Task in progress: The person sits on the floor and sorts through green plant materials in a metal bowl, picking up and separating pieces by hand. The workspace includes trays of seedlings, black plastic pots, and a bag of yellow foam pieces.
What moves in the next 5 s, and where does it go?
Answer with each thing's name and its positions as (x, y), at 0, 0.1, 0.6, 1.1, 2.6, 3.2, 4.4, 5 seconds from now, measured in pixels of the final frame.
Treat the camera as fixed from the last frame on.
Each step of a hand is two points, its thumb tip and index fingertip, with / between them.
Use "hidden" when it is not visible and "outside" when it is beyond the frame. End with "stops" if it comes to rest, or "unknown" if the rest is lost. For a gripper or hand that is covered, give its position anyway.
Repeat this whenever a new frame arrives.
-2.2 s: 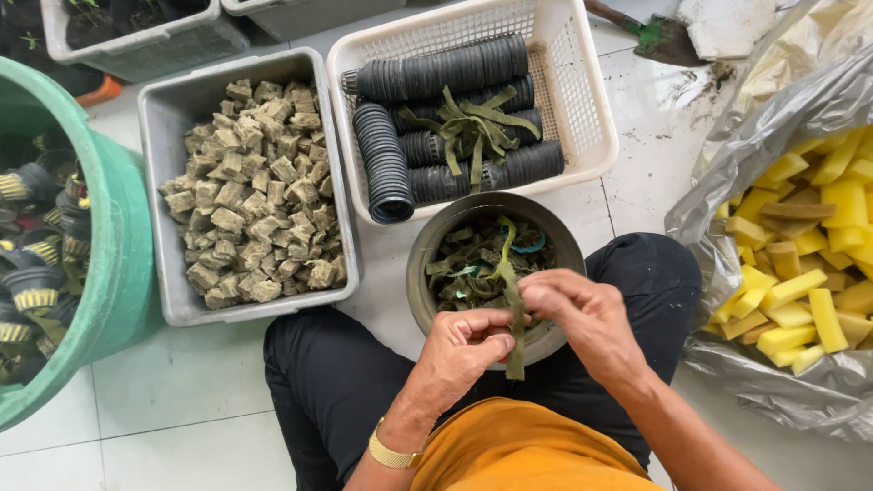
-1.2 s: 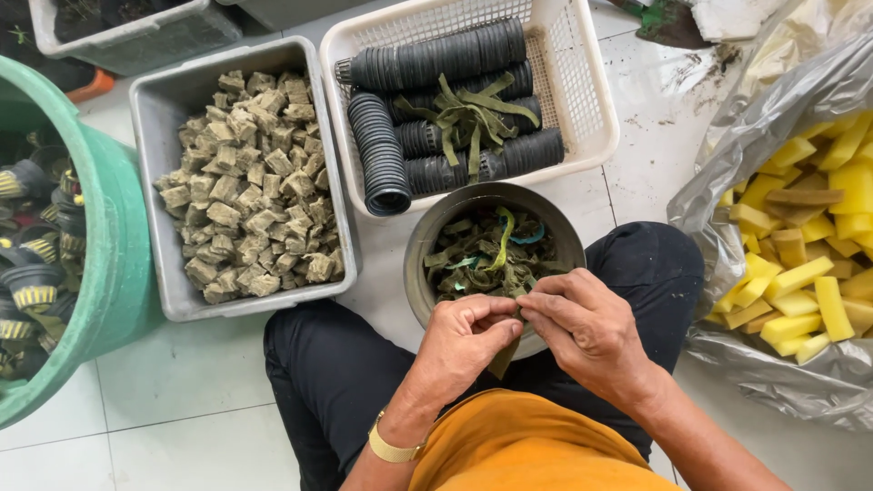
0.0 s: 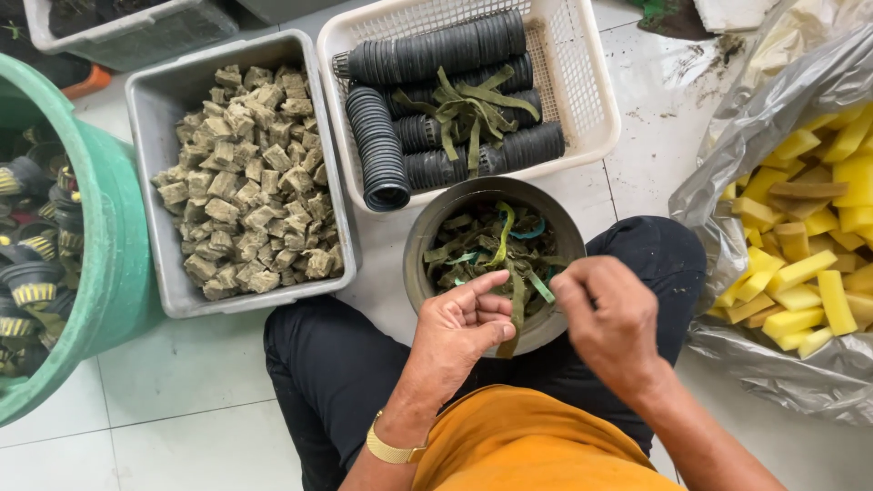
olive green fabric strip: (516, 314) (515, 306) (531, 303) (529, 297) hidden hidden hidden hidden
olive green fabric strip: hidden hidden hidden hidden hidden (490, 279) (493, 302) (504, 300)
left hand: (511, 329)/(510, 277) (512, 324)/(508, 271) (512, 306)/(521, 298) (518, 321)/(516, 306) (468, 307)/(473, 299) (490, 288)/(491, 278) (484, 288)/(483, 278) (491, 299)/(494, 286)
right hand: (554, 285)/(564, 291) (562, 275)/(568, 283) (549, 289)/(538, 292) (544, 290)/(537, 283) (497, 304)/(496, 299) (509, 293)/(501, 285) (502, 292)/(505, 284) (507, 307)/(510, 293)

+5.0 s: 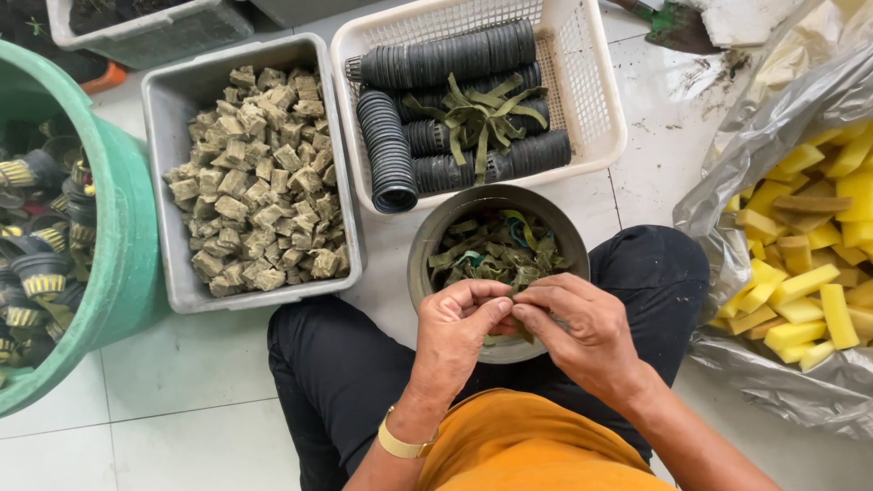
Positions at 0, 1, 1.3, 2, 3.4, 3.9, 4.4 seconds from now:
olive green fabric strip: (517, 303) (533, 286) (516, 297) (523, 302) (526, 290) (509, 274) (506, 284)
left hand: (503, 302)/(506, 290) (495, 307)/(504, 303) (496, 296)/(521, 308) (515, 326)/(527, 295) (504, 338)/(535, 268) (507, 324)/(518, 262) (499, 304)/(489, 253)
right hand: (520, 310)/(523, 296) (578, 263)/(570, 244) (537, 320)/(527, 301) (528, 315)/(528, 294) (533, 308)/(533, 301) (521, 313)/(526, 298) (527, 305)/(529, 293)

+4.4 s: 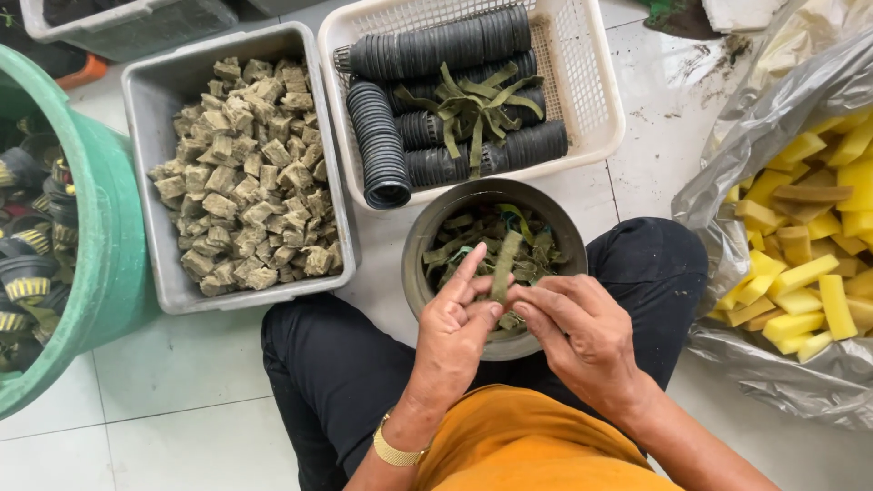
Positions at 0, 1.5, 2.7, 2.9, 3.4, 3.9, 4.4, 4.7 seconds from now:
olive green fabric strip: (502, 281) (518, 308) (505, 315) (505, 313) (506, 329) (504, 316) (500, 322) (505, 325)
left hand: (494, 302)/(484, 249) (500, 333)/(500, 256) (489, 335)/(486, 256) (488, 333)/(485, 267) (484, 341)/(488, 270) (496, 328)/(484, 256) (483, 341)/(472, 267) (491, 336)/(485, 264)
right hand: (523, 304)/(526, 292) (519, 322)/(516, 309) (510, 333)/(509, 316) (507, 333)/(507, 314) (555, 287)/(554, 288) (513, 324)/(514, 309) (574, 275)/(576, 274) (516, 327)/(513, 308)

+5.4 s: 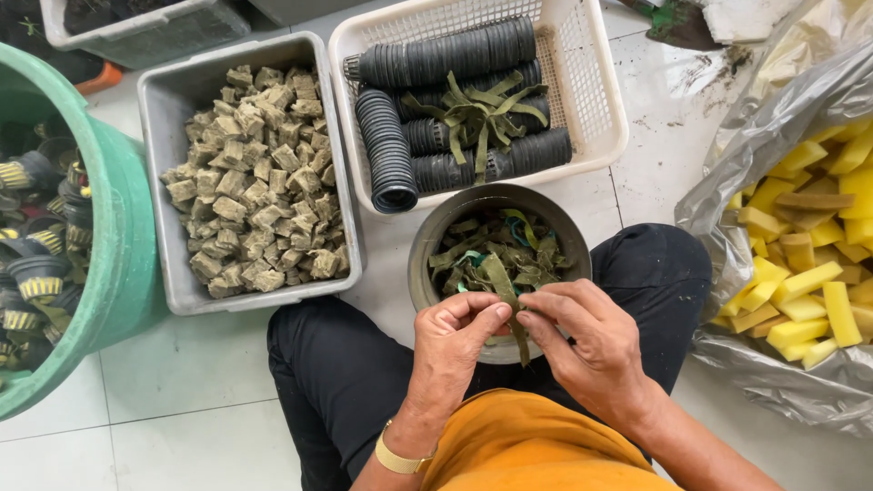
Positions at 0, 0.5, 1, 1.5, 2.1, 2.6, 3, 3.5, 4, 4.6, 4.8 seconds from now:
olive green fabric strip: (510, 306) (519, 322) (531, 342) (516, 316) (527, 313) (519, 313) (529, 311) (534, 328) (532, 320) (506, 292) (495, 300)
left hand: (503, 309)/(507, 302) (511, 321)/(516, 316) (526, 338)/(526, 332) (507, 315)/(511, 306) (524, 324)/(525, 321) (514, 317)/(518, 312) (527, 325)/(527, 316) (531, 335)/(529, 331) (526, 321)/(526, 316) (500, 310)/(500, 300) (510, 314)/(515, 303)
right hand: (526, 314)/(530, 296) (550, 301)/(546, 307) (552, 289)/(545, 283) (543, 315)/(536, 289) (538, 315)/(540, 299) (572, 284)/(577, 284) (545, 313)/(552, 302) (570, 306)/(568, 306) (545, 317)/(550, 304) (543, 329)/(537, 310) (543, 327)/(535, 314)

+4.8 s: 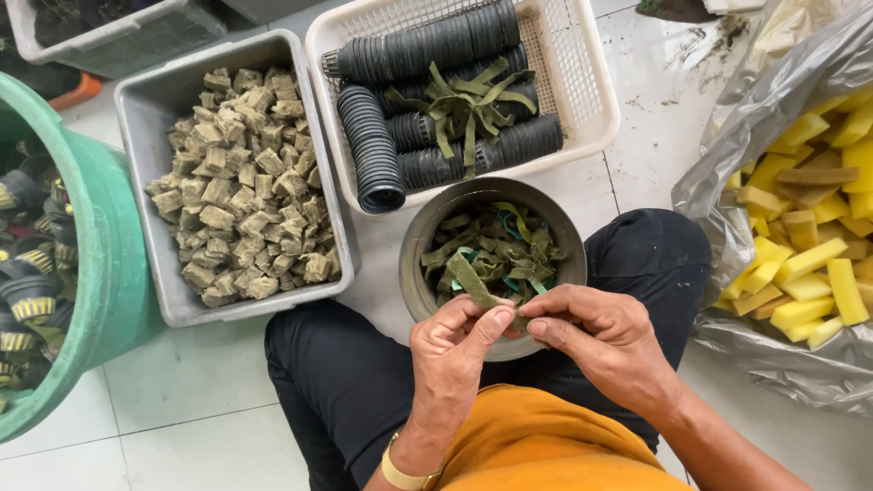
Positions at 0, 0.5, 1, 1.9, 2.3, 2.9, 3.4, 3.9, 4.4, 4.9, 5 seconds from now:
olive green fabric strip: (488, 299) (495, 302) (487, 299) (480, 305) (460, 304) (465, 303) (469, 309) (472, 302) (464, 295) (462, 300) (469, 304)
left hand: (504, 313)/(509, 301) (514, 316)/(519, 316) (495, 307)/(508, 302) (502, 315)/(504, 294) (476, 310)/(480, 296) (482, 311)/(486, 295) (487, 315)/(493, 301) (478, 308)/(486, 292) (467, 302)/(470, 289) (465, 306)/(473, 293) (474, 309)/(480, 296)
right hand: (539, 324)/(531, 311) (541, 308)/(543, 298) (535, 306)/(539, 288) (527, 302)/(532, 287) (569, 277)/(567, 283) (553, 286)/(558, 287) (561, 274)/(562, 276) (528, 307)/(535, 298) (531, 306)/(539, 282) (553, 284)/(548, 283) (532, 299)/(532, 278)

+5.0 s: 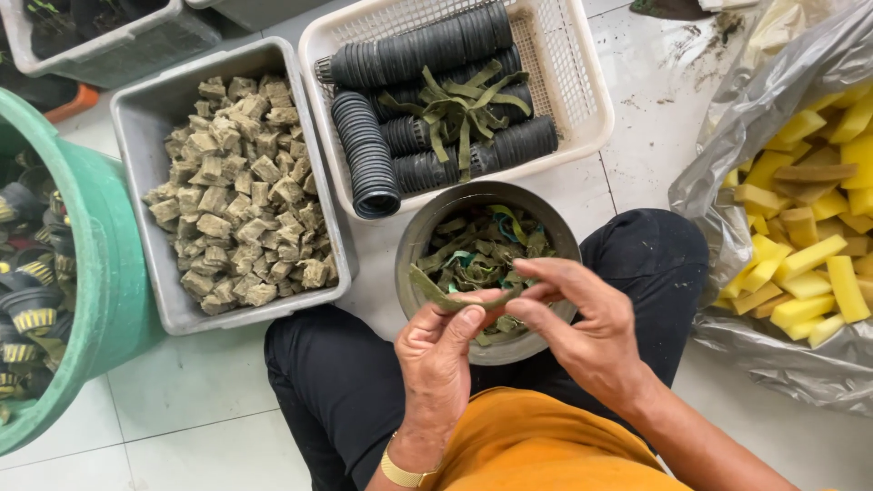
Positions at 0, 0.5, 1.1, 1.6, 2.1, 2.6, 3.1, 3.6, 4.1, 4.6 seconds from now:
olive green fabric strip: (464, 304) (467, 304) (480, 308) (478, 304) (495, 310) (497, 311) (490, 308) (490, 308) (473, 302) (476, 303)
left hand: (469, 309)/(474, 296) (455, 294)/(474, 275) (477, 300)/(485, 269) (464, 296)/(477, 266) (484, 308)/(496, 278) (496, 315)/(507, 275) (483, 309)/(498, 274) (478, 311)/(489, 277) (493, 315)/(478, 272) (489, 314)/(475, 277)
right hand: (525, 298)/(525, 276) (534, 311)/(523, 297) (513, 310)/(512, 294) (522, 299)/(526, 294) (531, 289)/(534, 285) (519, 321)/(520, 307) (545, 300)/(545, 289) (558, 288)/(559, 281) (521, 319)/(523, 303) (551, 292)/(554, 288)

